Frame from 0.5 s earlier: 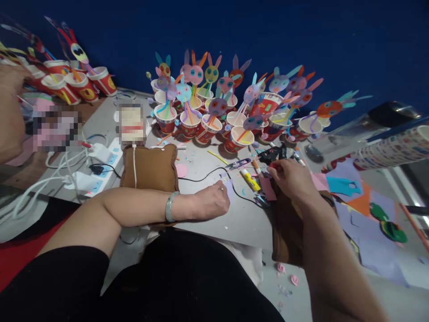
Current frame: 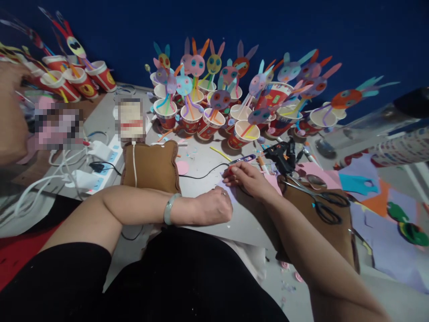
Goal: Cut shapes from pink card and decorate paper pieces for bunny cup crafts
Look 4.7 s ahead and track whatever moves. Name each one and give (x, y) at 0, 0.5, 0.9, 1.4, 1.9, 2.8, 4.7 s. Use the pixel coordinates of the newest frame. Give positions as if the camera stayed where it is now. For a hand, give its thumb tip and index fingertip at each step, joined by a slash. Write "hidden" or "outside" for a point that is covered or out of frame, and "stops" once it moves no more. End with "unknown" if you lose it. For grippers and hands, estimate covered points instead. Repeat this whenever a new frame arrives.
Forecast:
small red bottle cap: (259, 166) (239, 167) (226, 182) (225, 183) stops
right hand: (230, 166)/(231, 170) (236, 172)/(237, 164) (227, 184)/(223, 183) (227, 185)/(224, 183) (224, 185)/(221, 182) (250, 171)/(247, 169) (323, 139)/(326, 143)

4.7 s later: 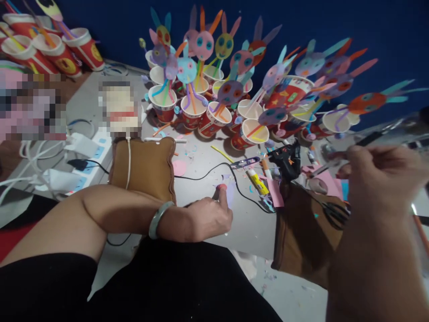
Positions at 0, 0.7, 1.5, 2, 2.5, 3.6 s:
clear pen with black grip: (362, 145) (248, 194) (234, 190) (233, 189) hidden (244, 191)
left hand: (219, 211)/(218, 206) (225, 211)/(221, 205) (223, 212)/(226, 199) (222, 212)/(225, 203) (221, 210)/(220, 204) (223, 211)/(220, 208)
right hand: (340, 148)/(343, 153) (237, 192)/(244, 180) (227, 191)/(229, 184) (228, 192)/(226, 183) unknown

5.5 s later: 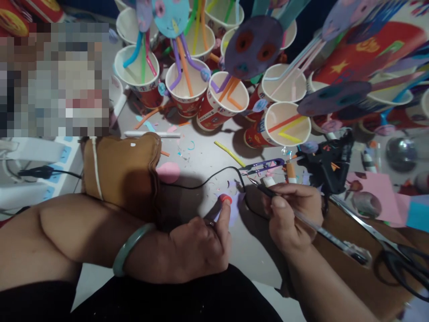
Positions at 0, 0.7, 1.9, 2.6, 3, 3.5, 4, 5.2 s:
clear pen with black grip: (308, 221) (285, 199) (224, 164) (262, 194) (280, 217) (260, 241) (234, 241) (281, 223)
left hand: (216, 232)/(215, 224) (220, 233)/(222, 216) (221, 233)/(228, 218) (217, 232)/(228, 220) (215, 223)/(230, 212) (210, 213)/(224, 207) (209, 212)/(223, 206) (216, 221)/(225, 216)
right hand: (273, 195)/(272, 185) (262, 186)/(265, 176) (211, 183)/(217, 188) (231, 193)/(234, 197) (236, 202)/(240, 205) (230, 216)/(230, 215) (218, 219)/(215, 213) (237, 202)/(242, 209)

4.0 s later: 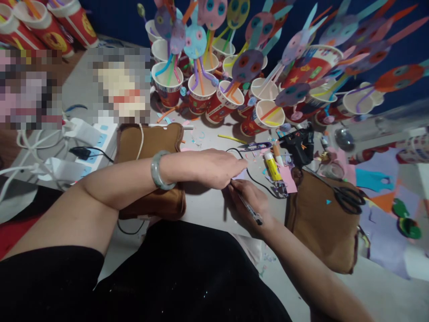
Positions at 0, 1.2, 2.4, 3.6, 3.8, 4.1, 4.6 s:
small red bottle cap: hidden hidden (233, 174) (244, 173) (240, 175) stops
clear pen with black grip: (245, 203) (278, 178) (269, 153) (265, 180) (259, 180) stops
left hand: (226, 177)/(235, 175) (233, 182)/(238, 182) (232, 199)/(235, 196) (226, 199)/(233, 191) (226, 200)/(232, 193) (228, 203)/(229, 196) (227, 204)/(229, 197)
right hand: (230, 190)/(228, 184) (245, 170)/(249, 177) (244, 155)/(237, 157) (242, 178)/(245, 164) (239, 178)/(239, 166) stops

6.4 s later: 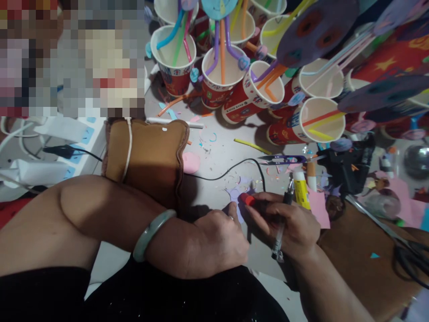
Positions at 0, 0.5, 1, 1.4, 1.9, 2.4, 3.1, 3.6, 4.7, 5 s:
clear pen with black grip: (282, 224) (281, 223) (282, 223) (281, 226) (281, 223) (277, 219) (302, 203) (301, 203) (276, 236) (271, 238)
left hand: (232, 233)/(236, 213) (234, 233)/(238, 215) (235, 237)/(239, 218) (234, 234)/(238, 214) (244, 233)/(248, 215) (248, 230)/(247, 216) (221, 225)/(231, 218) (228, 227)/(228, 216) (236, 227)/(230, 216) (234, 225)/(232, 213)
right hand: (247, 205)/(264, 220) (246, 205)/(263, 218) (246, 206)/(263, 216) (247, 205)/(264, 215) (247, 205)/(265, 215) (251, 208)/(265, 210) (275, 200)/(273, 200) (266, 200)/(265, 202) (257, 219)/(257, 223) (252, 220)/(251, 223)

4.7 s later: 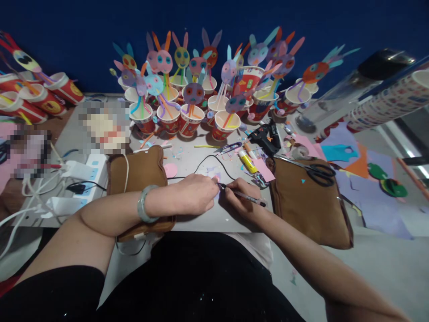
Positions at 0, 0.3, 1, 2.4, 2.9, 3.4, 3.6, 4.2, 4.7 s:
clear pen with black grip: (241, 194) (240, 198) (234, 201) (238, 164) (226, 152) (221, 154) (218, 157) (214, 159) (210, 162)
left hand: (211, 195)/(208, 194) (210, 195)/(210, 192) (210, 195)/(207, 194) (212, 208)/(216, 202) (216, 208)/(220, 200) (217, 207)/(220, 202) (217, 209)/(220, 203) (216, 207)/(219, 204) (215, 205)/(220, 204)
right hand: (226, 189)/(229, 192) (224, 191)/(226, 195) (218, 192)/(219, 196) (223, 170)/(228, 173) (213, 164)/(219, 167) (211, 168)/(215, 169) (209, 169)/(214, 171) (208, 171)/(213, 174) (207, 174)/(209, 175)

